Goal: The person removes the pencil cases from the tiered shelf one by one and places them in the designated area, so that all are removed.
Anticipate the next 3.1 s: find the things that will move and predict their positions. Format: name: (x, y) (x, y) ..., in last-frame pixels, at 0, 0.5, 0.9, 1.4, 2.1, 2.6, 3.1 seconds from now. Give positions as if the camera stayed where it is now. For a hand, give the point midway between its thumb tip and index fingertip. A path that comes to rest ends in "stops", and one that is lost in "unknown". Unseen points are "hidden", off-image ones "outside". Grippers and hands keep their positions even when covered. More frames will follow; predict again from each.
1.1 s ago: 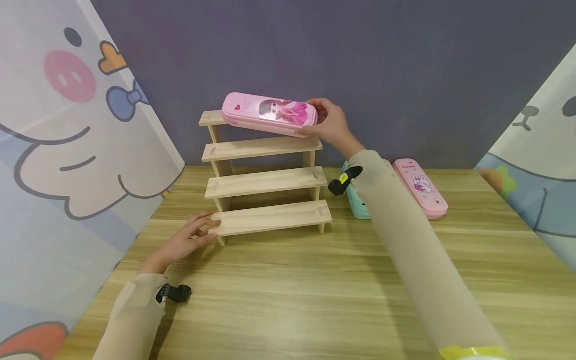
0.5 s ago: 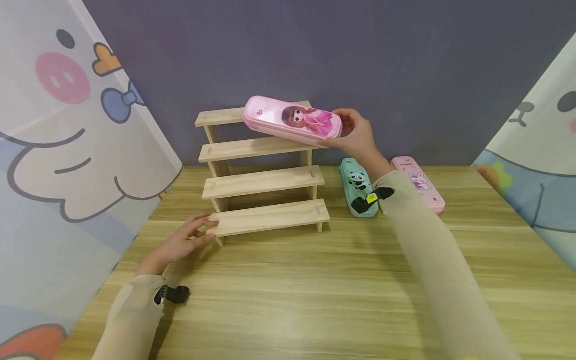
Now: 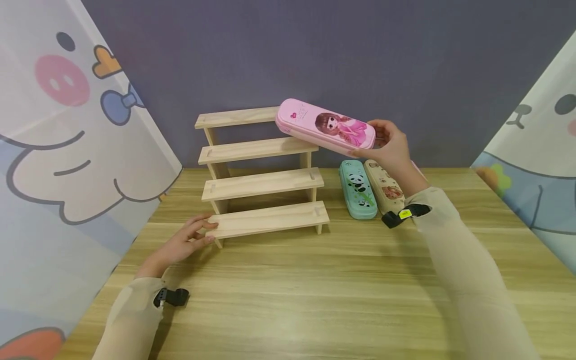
pink princess pencil case: (326, 127) (360, 136) (387, 141) (419, 145) (449, 158) (456, 171) (452, 183)
right hand: (363, 134) (397, 145) (425, 154) (455, 160) (482, 173) (486, 185) (478, 192)

